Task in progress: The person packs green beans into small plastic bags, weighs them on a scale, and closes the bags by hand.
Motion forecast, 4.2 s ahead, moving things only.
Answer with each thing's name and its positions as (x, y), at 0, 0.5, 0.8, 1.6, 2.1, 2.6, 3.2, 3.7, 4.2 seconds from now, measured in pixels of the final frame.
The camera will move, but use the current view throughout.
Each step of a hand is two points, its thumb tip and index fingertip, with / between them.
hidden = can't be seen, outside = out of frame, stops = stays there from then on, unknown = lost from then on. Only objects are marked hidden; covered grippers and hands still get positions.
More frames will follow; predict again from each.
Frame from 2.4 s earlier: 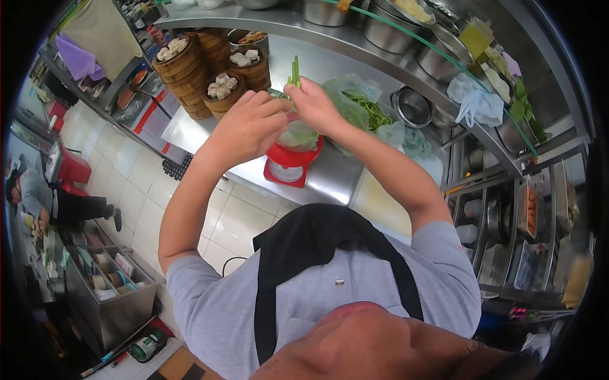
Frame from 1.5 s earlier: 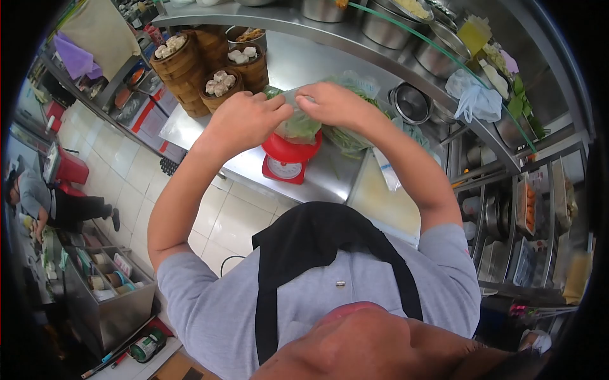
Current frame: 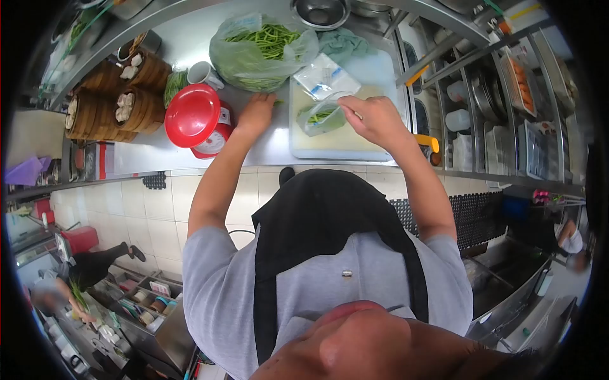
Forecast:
small clear bag of green beans: (323, 116) (324, 119) (333, 113) (340, 104) (338, 95) (322, 126) (326, 126) (311, 156) (205, 227)
single green bean piece: (278, 102) (308, 88) (326, 95) hidden hidden hidden hidden hidden hidden
left hand: (270, 107)/(274, 101) (304, 91)/(310, 99) (318, 107)/(310, 102) (309, 97)/(304, 89) (296, 102)/(307, 91) (299, 135)/(297, 131) (322, 136)/(321, 121) (320, 156)/(316, 125) (184, 233)/(202, 216)
right hand: (346, 110)/(344, 105) (353, 118)/(349, 113) (360, 116)/(356, 110) (385, 105)/(385, 99) (392, 94)/(387, 84) (351, 124)/(354, 120) (337, 102)/(342, 106) (318, 125)/(325, 120) (242, 236)/(216, 206)

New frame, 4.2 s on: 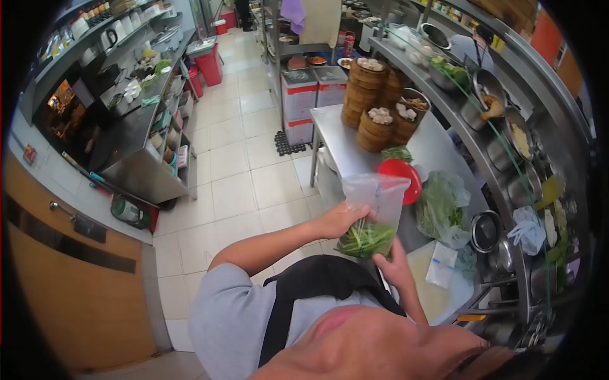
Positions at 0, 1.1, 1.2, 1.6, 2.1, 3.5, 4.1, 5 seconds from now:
small clear bag of green beans: (369, 223) (337, 220) (337, 216) (328, 215) (330, 220) (327, 235) (330, 232) (317, 227)
left hand: (368, 208)/(376, 219) (329, 211)/(335, 217) (325, 208)/(333, 214) (321, 214)/(327, 216) (320, 223)/(327, 225) (320, 217)/(324, 220) (319, 211)/(308, 220) (312, 198)/(307, 207)
right hand: (375, 254)/(381, 227) (336, 222)/(336, 206) (348, 210)/(345, 203) (334, 208)/(342, 215) (332, 218)/(341, 225) (335, 220)/(338, 231) (341, 217)/(343, 224) (324, 204)/(330, 201)

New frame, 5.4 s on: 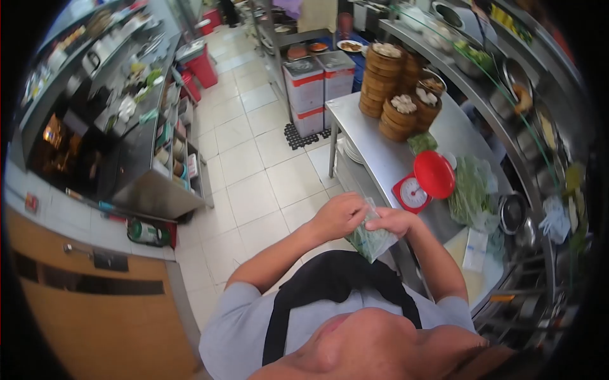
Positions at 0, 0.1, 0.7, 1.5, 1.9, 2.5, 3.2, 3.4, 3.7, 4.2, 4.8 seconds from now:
small clear bag of green beans: (371, 236) (373, 233) (441, 131) (420, 138) (423, 134) stops
left hand: (368, 210)/(360, 213) (372, 204)/(363, 206) (321, 196)/(316, 199) (314, 224)/(310, 226) (304, 240)/(300, 240) (356, 254)/(351, 251) (425, 273)/(421, 271) (437, 283)/(433, 281) (422, 272)/(418, 272) (456, 267)/(464, 253) (453, 261)/(456, 250)
right hand: (364, 227)/(355, 226) (365, 215)/(354, 214) (447, 119)/(441, 118) (434, 143)/(423, 122) (454, 132)/(455, 128) (467, 261)/(471, 259) (469, 279)/(469, 279) (477, 269)/(480, 264) (471, 268)/(473, 266) (462, 261)/(463, 263) (474, 248)/(476, 250)

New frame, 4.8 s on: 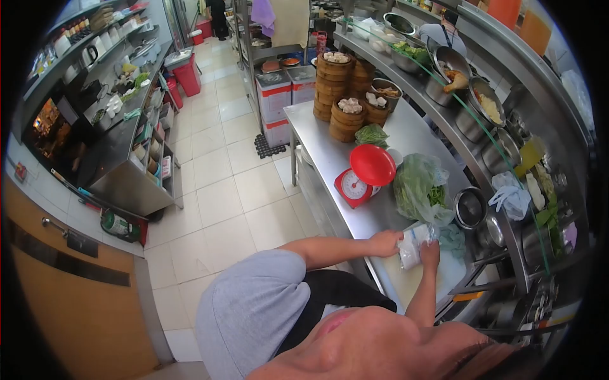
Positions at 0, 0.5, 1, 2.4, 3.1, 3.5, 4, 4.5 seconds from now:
pack of plastic bags with blue stripe: (415, 243) (406, 249) (404, 245) (407, 249) (407, 252) (409, 250) (405, 258) (405, 258)
small empty clear plastic bag: hidden hidden hidden hidden hidden (422, 277) (436, 288) (428, 265)
left hand: (397, 251)/(400, 240) (405, 240)/(407, 227) (397, 270)/(404, 261) (402, 267)/(401, 262) (404, 272)/(417, 258) (409, 264)/(419, 256) (441, 258)/(448, 246) (438, 239)/(437, 223)
right hand: (425, 242)/(429, 244) (429, 245)/(429, 251) (400, 264)/(397, 260) (406, 271)/(410, 268) (415, 269)/(412, 269) (436, 275)/(430, 279) (466, 269)/(460, 264) (437, 269)/(434, 266)

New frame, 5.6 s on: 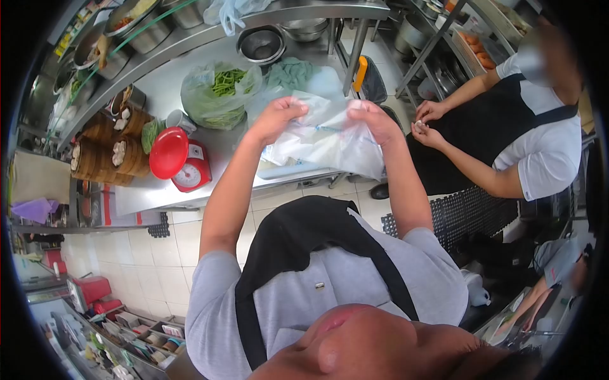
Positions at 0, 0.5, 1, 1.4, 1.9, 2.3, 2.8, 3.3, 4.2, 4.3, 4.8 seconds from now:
small empty clear plastic bag: (354, 144) (289, 153) (266, 191) (246, 224) (232, 212) (217, 217) (181, 182) (189, 182) (191, 184) (193, 193) (209, 218)
spare clear plastic bag: (306, 128) (270, 109) (271, 102) stops
left hand: (306, 108)/(308, 104) (233, 133)/(229, 132) (257, 210)/(244, 210) (234, 225)/(228, 226) (220, 221)/(221, 227) (196, 219)/(195, 227) (173, 201)/(167, 200) (168, 199)/(162, 196) (182, 197)/(177, 197) (183, 199)/(177, 200) (201, 232)/(201, 218)
right hand: (351, 111)/(342, 111) (315, 139)/(312, 139) (244, 196)/(245, 200) (236, 212)/(243, 210) (242, 201)/(239, 197) (230, 209)/(230, 207) (196, 169)/(190, 161) (213, 162)/(208, 152) (211, 190)/(199, 180) (202, 198)/(192, 187) (210, 210)/(214, 208)

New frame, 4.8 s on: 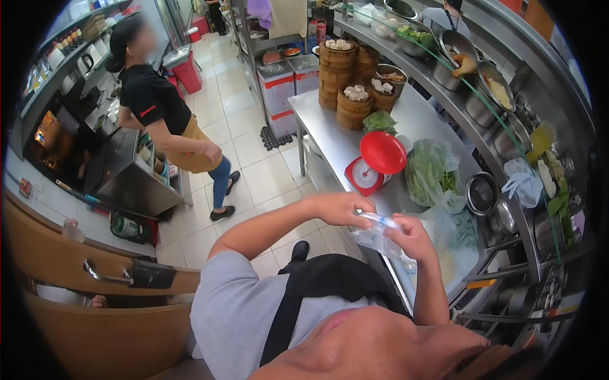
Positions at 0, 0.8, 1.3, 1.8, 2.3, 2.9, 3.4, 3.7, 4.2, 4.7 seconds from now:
small empty clear plastic bag: (378, 232) (369, 207) (382, 207) (385, 210) (383, 206) (383, 207) (382, 206) (382, 207) (384, 212) (384, 212)
left hand: (368, 230)/(374, 223) (359, 194)/(350, 200) (370, 217)/(371, 213) (374, 215)/(374, 214) (369, 211)/(371, 208) (369, 204)/(374, 201) (370, 212)/(379, 204) (371, 215)/(381, 202) (442, 196)/(448, 189) (445, 168)/(440, 163)
right hand: (386, 232)/(384, 232) (385, 211)/(377, 214) (439, 179)/(446, 178) (429, 174)/(438, 177) (432, 173)/(438, 176) (441, 173)/(441, 176) (432, 181)/(435, 180) (437, 175)/(443, 174) (447, 172)/(441, 175) (458, 169)/(453, 167)

